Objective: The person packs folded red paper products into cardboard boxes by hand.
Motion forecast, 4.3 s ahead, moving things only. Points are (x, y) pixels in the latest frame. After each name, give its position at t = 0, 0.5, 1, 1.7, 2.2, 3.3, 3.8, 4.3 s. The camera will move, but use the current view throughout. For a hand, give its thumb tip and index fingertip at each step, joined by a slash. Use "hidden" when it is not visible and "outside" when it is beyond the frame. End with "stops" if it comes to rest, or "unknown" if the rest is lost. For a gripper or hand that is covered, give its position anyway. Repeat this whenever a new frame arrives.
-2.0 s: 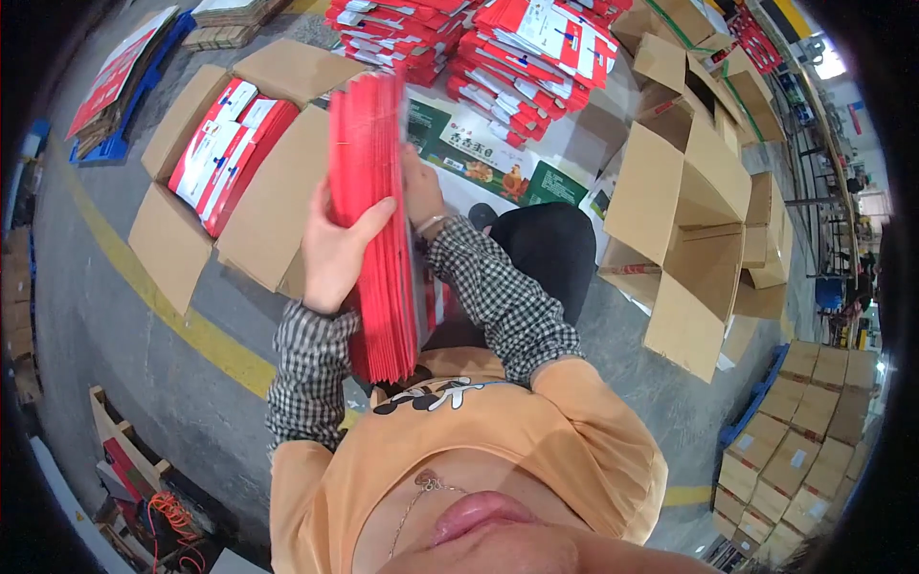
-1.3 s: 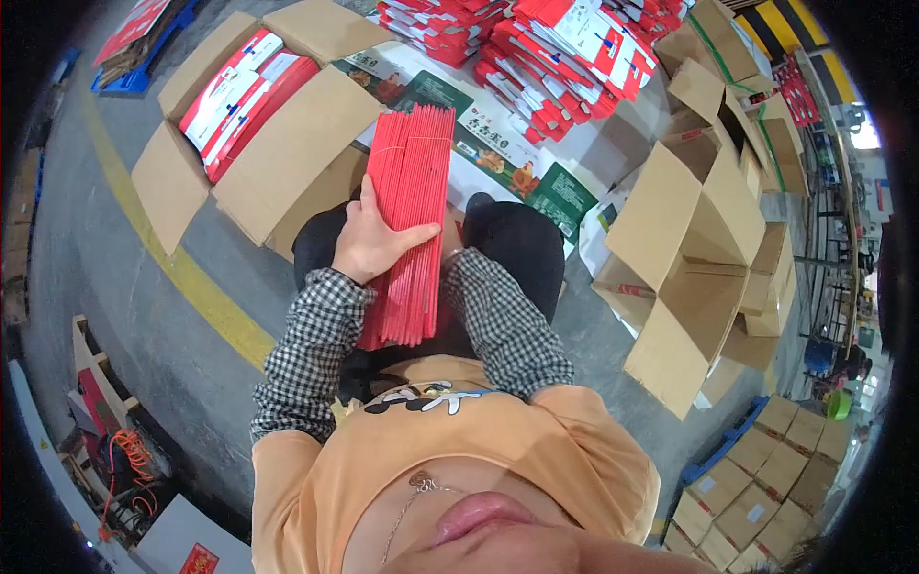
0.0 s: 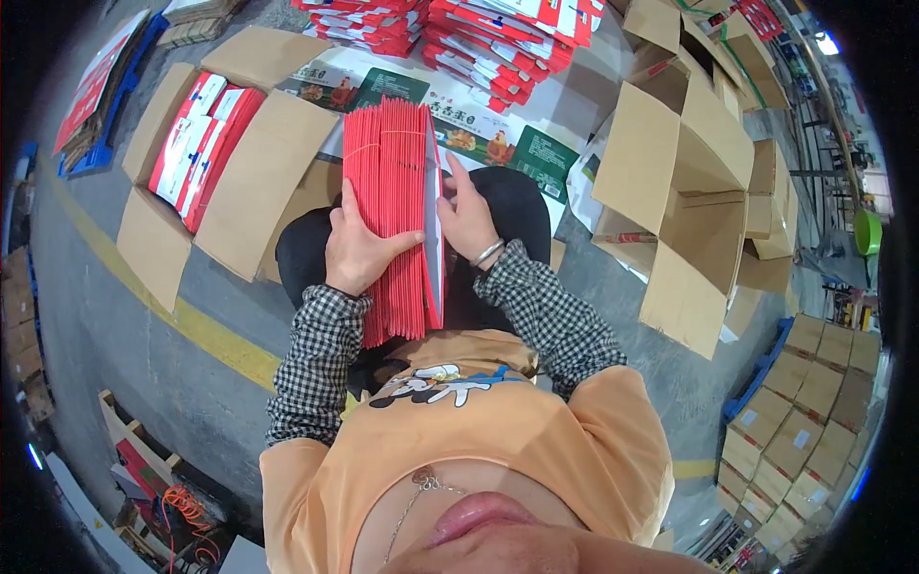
bundle of folded red paper bags: (393, 218) (398, 216) (394, 221) (395, 219) (401, 217) (409, 215) stops
right hand: (444, 192)/(447, 159) (424, 199)/(441, 189) (417, 203)/(439, 194) (427, 209)/(428, 190) (427, 208)/(432, 183) (424, 212)/(429, 187) (427, 203)/(431, 176) (418, 208)/(433, 185)

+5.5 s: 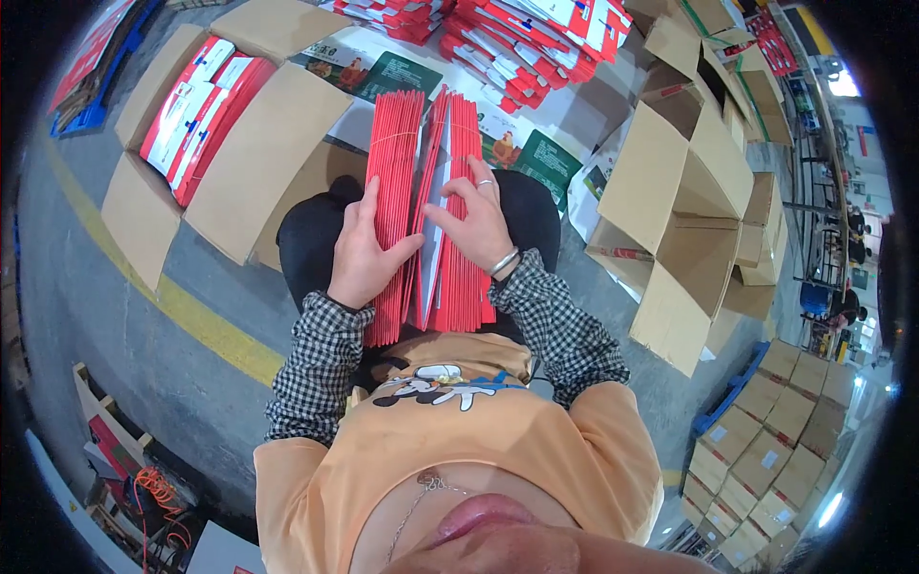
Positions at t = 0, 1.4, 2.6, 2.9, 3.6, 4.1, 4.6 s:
bundle of folded red paper bags: (428, 211) (433, 211) (433, 212) (436, 216) (445, 220) (452, 225) (439, 223)
left hand: (414, 238)/(370, 175) (420, 239)/(383, 182) (426, 244)/(387, 189) (429, 244)/(394, 188) (431, 250)/(399, 193) (434, 256)/(401, 198) (427, 244)/(392, 197)
right hand: (436, 208)/(442, 185) (439, 223)/(460, 185) (438, 297)/(448, 222) (435, 297)/(444, 228) (449, 273)/(445, 242) (453, 271)/(451, 261) (440, 286)/(434, 273)

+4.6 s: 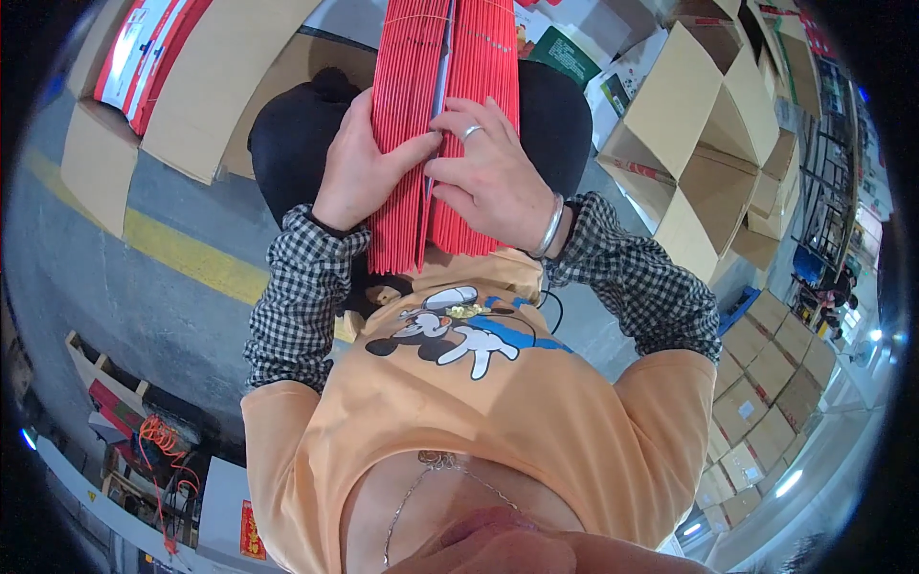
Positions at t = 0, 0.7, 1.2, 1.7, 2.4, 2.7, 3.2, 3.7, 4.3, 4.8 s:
bundle of folded red paper bags: (444, 115) (464, 125) (474, 126) (475, 129) (469, 130) (464, 122) (463, 123) (463, 121) stops
left hand: (429, 140)/(385, 85) (443, 160)/(418, 98) (444, 168)/(418, 97) (446, 178)/(419, 107) (444, 168)/(421, 105) (424, 155)/(401, 103) (423, 152)/(397, 101) (428, 151)/(408, 101) (426, 144)/(407, 102) (425, 143)/(403, 100)
right hand: (444, 190)/(437, 175) (466, 208)/(461, 201) (476, 216)/(475, 210) (475, 228)/(473, 223) (472, 247)/(454, 233) (450, 235)/(450, 218) (424, 228)/(432, 221) (421, 226)/(426, 223) (416, 220)/(418, 215) (424, 217)/(426, 212)

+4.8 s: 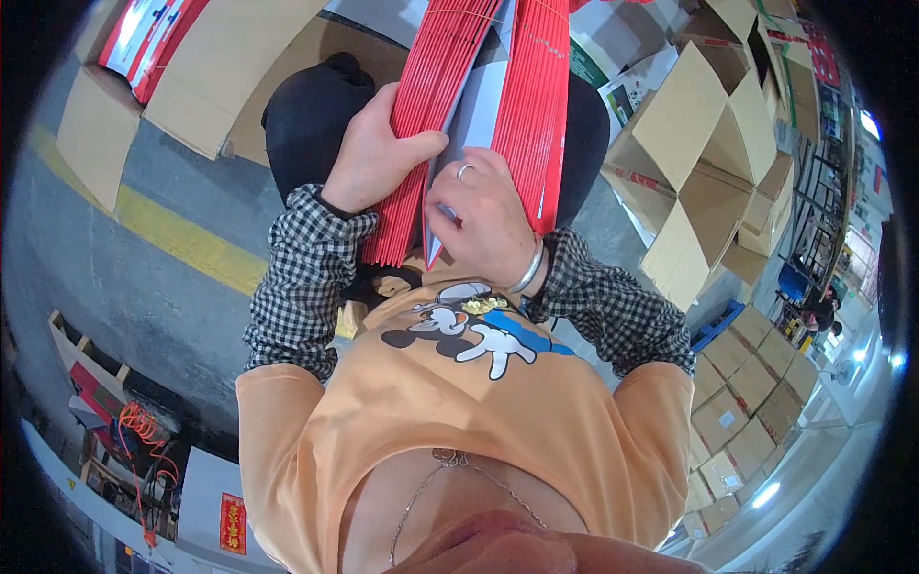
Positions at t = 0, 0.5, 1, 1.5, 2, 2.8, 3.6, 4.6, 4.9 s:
bundle of folded red paper bags: (477, 112) (469, 110) (471, 110) (470, 110) (472, 110) (471, 108) (459, 101) stops
left hand: (440, 136)/(421, 91) (435, 127)/(414, 92) (434, 128)/(415, 91) (436, 130)/(415, 92) (436, 129)/(415, 90) (435, 128)/(411, 90) (419, 124)/(408, 87) (429, 126)/(406, 90) (435, 128)/(411, 93)
right hand: (434, 209)/(437, 204) (420, 204)/(425, 201) (438, 208)/(443, 202) (441, 207)/(448, 200) (443, 210)/(446, 199) (461, 213)/(464, 196) (595, 137)/(595, 120) (623, 139)/(616, 126) (469, 182)/(452, 169)

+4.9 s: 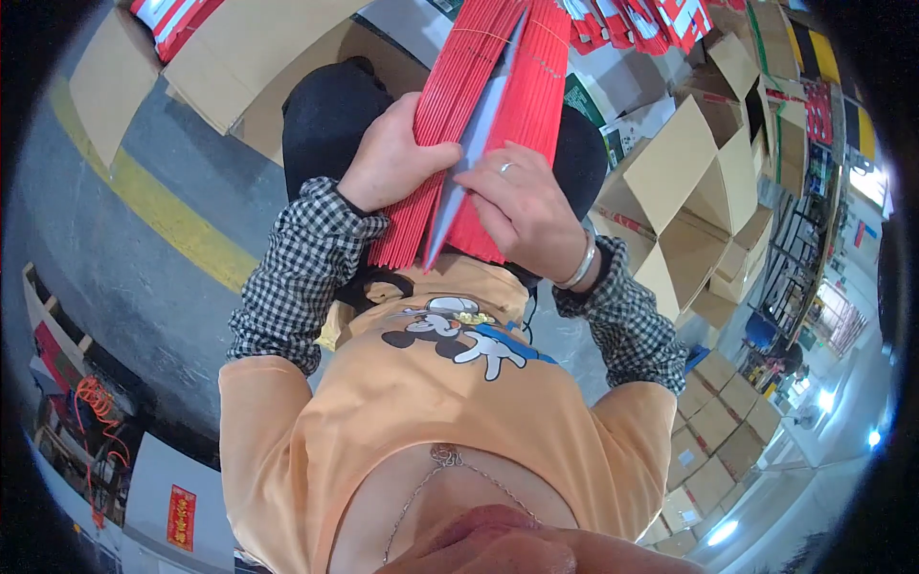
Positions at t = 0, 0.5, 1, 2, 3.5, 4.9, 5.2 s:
bundle of folded red paper bags: (481, 126) (491, 129) (492, 126) (493, 129) (490, 132) (498, 142) (499, 144)
left hand: (454, 144)/(435, 107) (461, 149)/(443, 111) (460, 154)/(441, 107) (458, 144)/(441, 101) (458, 167)/(450, 103) (455, 176)/(451, 112) (459, 177)/(455, 114)
right hand: (482, 199)/(469, 185) (514, 225)/(484, 218) (469, 198)/(481, 176) (487, 187)/(479, 132) (468, 145)/(498, 134) (453, 230)/(457, 219) (451, 225)/(454, 218)

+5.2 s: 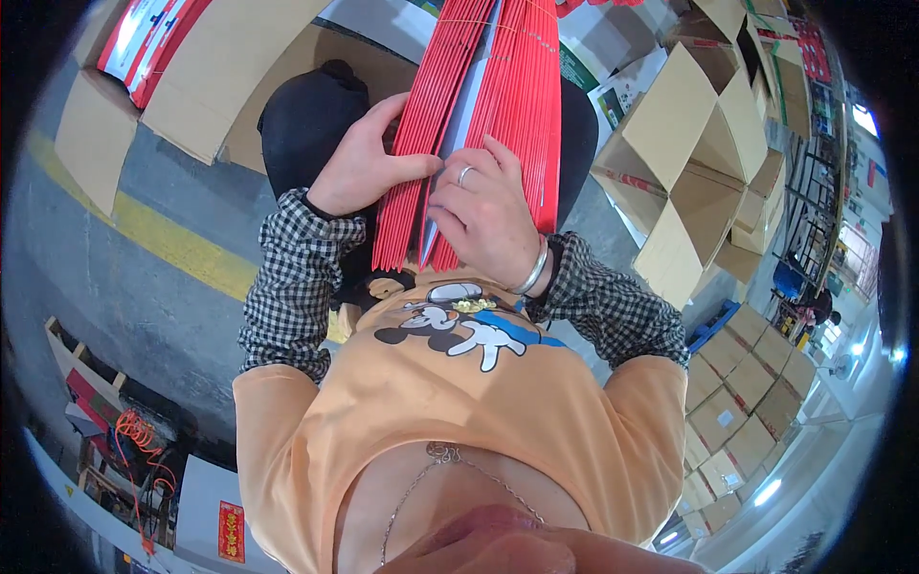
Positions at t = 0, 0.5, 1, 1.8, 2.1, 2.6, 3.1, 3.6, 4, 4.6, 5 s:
bundle of folded red paper bags: (474, 122) (480, 128) (476, 127) (472, 124) (470, 115) (467, 120) (458, 117) (458, 111) (470, 110) (474, 107) (468, 111)
left hand: (438, 163)/(426, 99) (438, 162)/(430, 103) (438, 156)/(426, 99) (433, 156)/(423, 101) (422, 157)/(420, 102) (421, 151)/(414, 97) (410, 151)/(407, 100) (403, 150)/(402, 98) (418, 153)/(414, 98) (430, 156)/(418, 98) (432, 154)/(422, 97)
right hand: (438, 212)/(439, 204) (429, 208)/(430, 207) (426, 208)/(431, 203) (454, 193)/(448, 184) (530, 165)/(516, 151) (639, 155)/(629, 145) (638, 171)/(628, 171) (626, 179)/(626, 177) (635, 138)/(639, 127) (452, 131)/(475, 124) (453, 125)/(477, 118)

